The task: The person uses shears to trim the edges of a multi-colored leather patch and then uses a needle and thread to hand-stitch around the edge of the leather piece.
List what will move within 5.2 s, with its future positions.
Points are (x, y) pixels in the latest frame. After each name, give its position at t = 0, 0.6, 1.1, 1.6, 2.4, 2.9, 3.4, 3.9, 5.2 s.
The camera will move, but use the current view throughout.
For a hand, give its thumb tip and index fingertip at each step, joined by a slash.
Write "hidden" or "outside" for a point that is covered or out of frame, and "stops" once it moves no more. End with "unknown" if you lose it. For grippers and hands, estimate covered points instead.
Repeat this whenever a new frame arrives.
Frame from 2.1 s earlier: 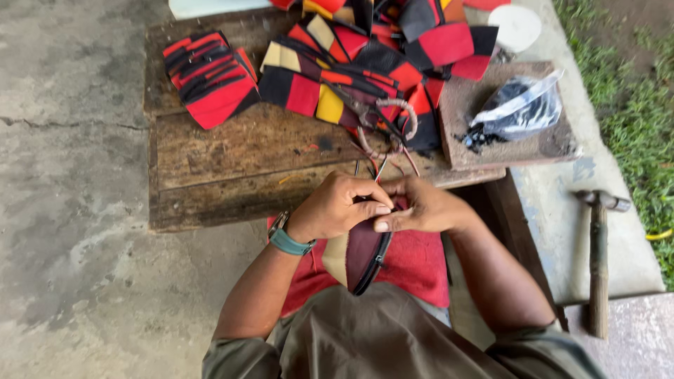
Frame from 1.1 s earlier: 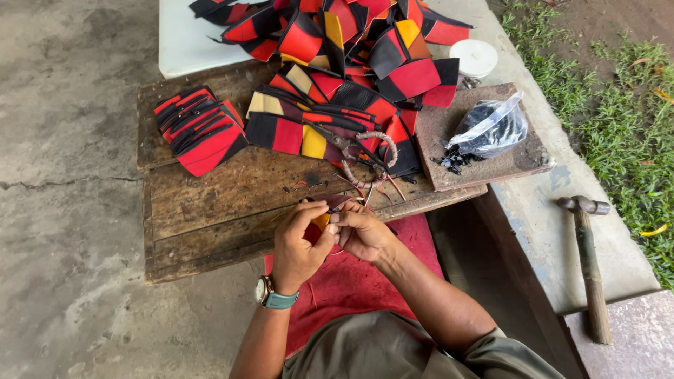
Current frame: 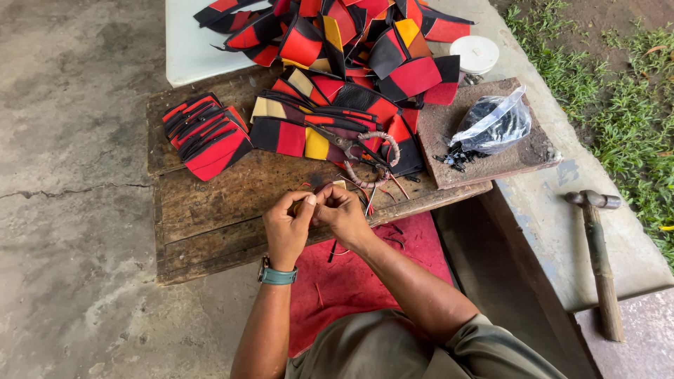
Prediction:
multi-colored leather zipper pouch: (324, 196) (343, 197) (344, 195) (341, 213) (356, 220) (344, 204) (318, 170) (323, 186) (348, 188)
left hand: (312, 196)/(311, 195) (329, 201)/(332, 193) (332, 200)/(334, 197) (334, 201)/(328, 182) (342, 204)/(337, 191) (328, 194)/(325, 188) (292, 195)/(291, 190) (291, 202)/(289, 194) (328, 182)/(327, 178)
right hand: (312, 205)/(316, 205) (339, 201)/(347, 197) (339, 203)/(346, 197) (341, 195)/(341, 188) (338, 214)/(342, 193) (362, 217)/(352, 192) (352, 218)/(350, 171) (344, 195)/(341, 187) (344, 209)/(336, 191)

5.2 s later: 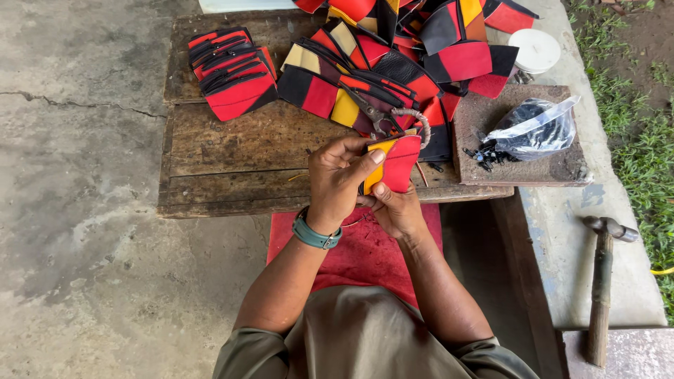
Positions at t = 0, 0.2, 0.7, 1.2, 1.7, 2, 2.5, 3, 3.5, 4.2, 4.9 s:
multi-colored leather zipper pouch: (392, 164) (384, 167) (366, 149) (377, 160) (372, 172) (372, 173) (368, 180) (375, 157) (368, 177) stops
left hand: (376, 154)/(375, 148) (366, 151)/(365, 149) (364, 167)/(359, 144) (355, 153)/(355, 142) (357, 154)/(360, 147) (354, 154)/(358, 148) (354, 159)/(357, 156) (369, 184)/(365, 169) (357, 158)/(358, 151) (369, 195)/(367, 172) (366, 177)/(363, 166)
right hand: (380, 184)/(373, 162) (375, 187)/(370, 169) (391, 167)/(387, 168) (374, 182)/(372, 165) (373, 190)/(371, 174) (372, 190)/(371, 178) (372, 180)/(366, 169) (380, 159)/(374, 149) (365, 197)/(362, 176) (380, 160)/(381, 155) (389, 155)/(388, 153)

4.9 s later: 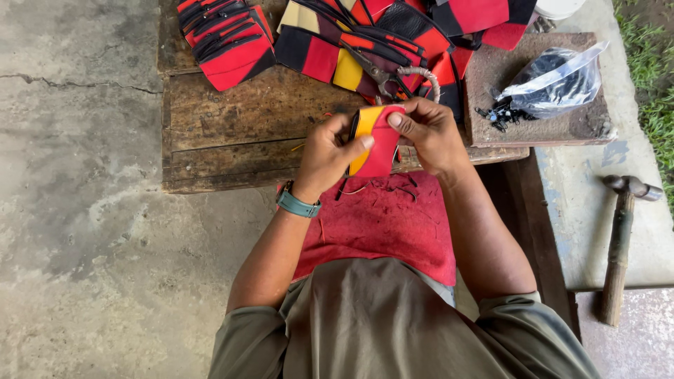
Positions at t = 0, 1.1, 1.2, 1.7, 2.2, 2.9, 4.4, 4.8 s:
multi-colored leather zipper pouch: (375, 141) (364, 131) (362, 136) (382, 148) (392, 137) (378, 152) (371, 170) (372, 172)
shears with wrapped handles: (385, 80) (385, 80) (385, 80) (385, 80) (385, 80) (385, 80) (434, 166) (432, 169)
left hand: (371, 140)/(368, 128) (363, 152)/(364, 132) (356, 138)/(357, 124) (360, 134)/(360, 129) (378, 178)/(378, 163) (372, 146)/(374, 145) (366, 166)/(370, 158) (367, 165)/(372, 154)
right hand: (395, 116)/(394, 113) (380, 149)/(381, 139) (379, 156)/(380, 144) (391, 130)/(379, 121) (408, 110)/(406, 107) (378, 164)/(380, 128) (432, 204)/(448, 174) (438, 189)/(447, 179)

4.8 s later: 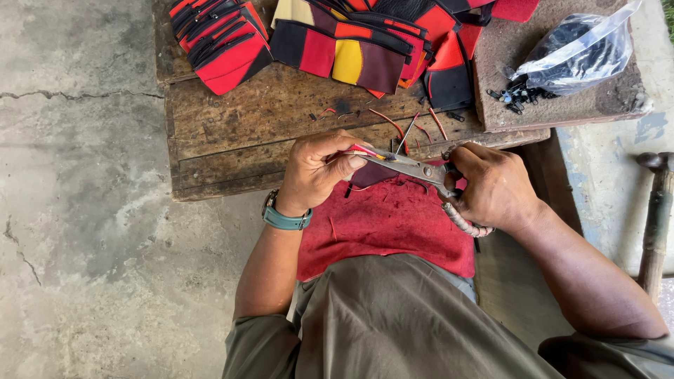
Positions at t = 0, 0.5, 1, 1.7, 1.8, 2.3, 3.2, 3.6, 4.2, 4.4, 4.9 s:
multi-colored leather zipper pouch: (369, 168) (372, 173) (371, 173) (354, 106) (354, 97) (352, 112) (366, 97) (363, 111) (342, 91) (322, 84) (327, 83)
shears with wrapped handles: (427, 172) (416, 172) (432, 174) (466, 101) (464, 109) (439, 116) (422, 88) (422, 109) (430, 105) (395, 155) (387, 158)
left hand: (362, 162)/(369, 148) (367, 166)/(367, 157) (371, 163)/(369, 157) (359, 132)/(342, 106) (361, 123)/(354, 104) (334, 98)/(331, 107) (361, 115)/(357, 98) (351, 96)/(347, 91) (363, 109)/(355, 87) (344, 106)/(335, 78) (352, 105)/(345, 84)
right hand: (447, 179)/(456, 168) (431, 189)/(448, 166) (446, 176)/(454, 166) (393, 122)/(420, 119) (389, 135)/(414, 127) (384, 147)/(406, 136) (381, 120)/(400, 112) (379, 144)/(401, 129) (382, 135)/(403, 130) (388, 170)/(395, 171) (384, 176)/(391, 175)

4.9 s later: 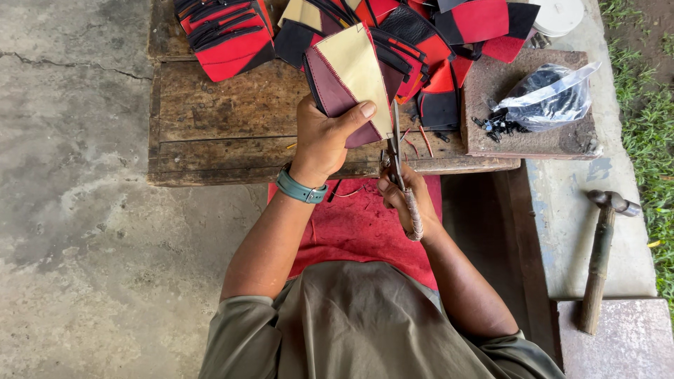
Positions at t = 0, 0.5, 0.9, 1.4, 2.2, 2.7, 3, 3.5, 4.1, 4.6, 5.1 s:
multi-colored leather zipper pouch: (348, 84) (347, 87) (354, 104) (352, 107) (361, 126) (361, 129) (363, 132) (365, 148) (366, 159) (367, 159) (374, 167)
shears with wrapped handles: (395, 160) (392, 159) (392, 168) (392, 168) (401, 171) (398, 167) (400, 167) (401, 162) (400, 163) (436, 143) (462, 128)
left hand: (369, 107)/(363, 88) (365, 107)/(360, 85) (363, 107)/(355, 78) (361, 109)/(353, 79) (367, 120)/(364, 98) (369, 122)/(366, 101) (369, 124)/(365, 103) (375, 136)/(375, 119) (375, 146)/(378, 129) (376, 152)/(377, 134) (372, 146)/(371, 144)
right hand: (378, 182)/(383, 181) (380, 186)/(383, 193) (379, 190)/(379, 185) (377, 188)/(380, 199) (382, 192)/(384, 187) (382, 188)/(384, 191) (387, 190)/(385, 186) (390, 187)/(384, 172) (390, 188)/(381, 175) (404, 171)/(408, 183) (398, 152)/(424, 142)

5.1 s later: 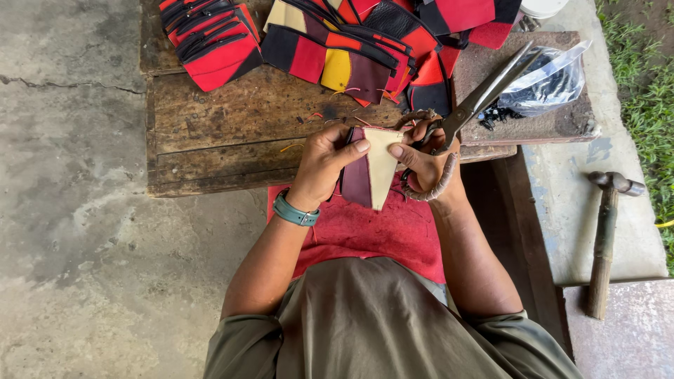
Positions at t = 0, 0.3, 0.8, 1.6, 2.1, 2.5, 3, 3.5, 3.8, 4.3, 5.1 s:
multi-colored leather zipper pouch: (369, 165) (354, 127) (354, 119) (364, 141) (379, 131) (376, 145) (376, 156) (366, 143) (365, 151) (371, 168) (369, 174)
shears with wrapped handles: (456, 120) (430, 122) (439, 114) (423, 143) (419, 129) (406, 134) (435, 121) (413, 122) (414, 127) (442, 120) (417, 179)
left hand: (366, 144)/(365, 142) (336, 99)/(332, 97) (364, 130)/(363, 111) (364, 119)/(363, 110) (374, 153)/(382, 122) (370, 148)/(366, 123) (371, 173)/(374, 162) (358, 149)/(365, 140) (356, 132)/(356, 133) (372, 153)/(372, 149) (369, 167)/(366, 155)
right hand: (392, 148)/(418, 137) (375, 160)/(397, 151) (400, 139)/(398, 135) (374, 168)/(396, 167) (369, 176)/(388, 144) (364, 176)/(376, 142) (395, 142)/(415, 130) (383, 156)/(398, 139) (378, 168)/(397, 148) (393, 157)/(412, 141) (425, 200)/(451, 183)

